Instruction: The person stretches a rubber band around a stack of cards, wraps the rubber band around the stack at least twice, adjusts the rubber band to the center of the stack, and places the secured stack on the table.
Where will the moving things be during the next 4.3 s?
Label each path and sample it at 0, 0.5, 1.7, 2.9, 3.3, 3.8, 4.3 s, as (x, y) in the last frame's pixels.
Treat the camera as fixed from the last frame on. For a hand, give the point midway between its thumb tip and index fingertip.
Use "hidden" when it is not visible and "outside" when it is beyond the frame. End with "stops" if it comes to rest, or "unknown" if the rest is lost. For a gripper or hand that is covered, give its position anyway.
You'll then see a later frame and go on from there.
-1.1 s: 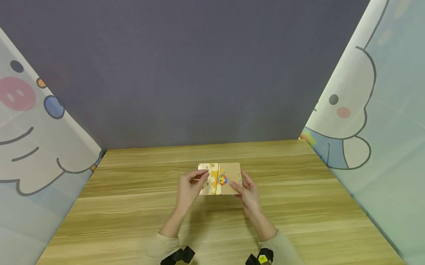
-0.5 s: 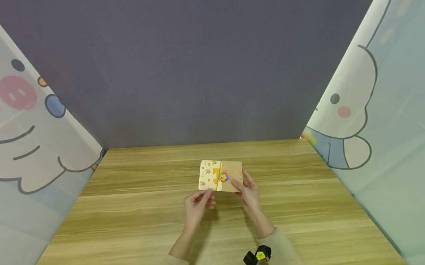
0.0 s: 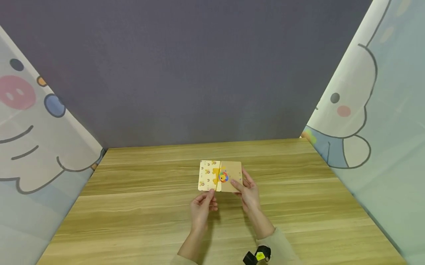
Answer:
left hand: (213, 196) (216, 196) (221, 197) (206, 192) (201, 183) (202, 178) (203, 174)

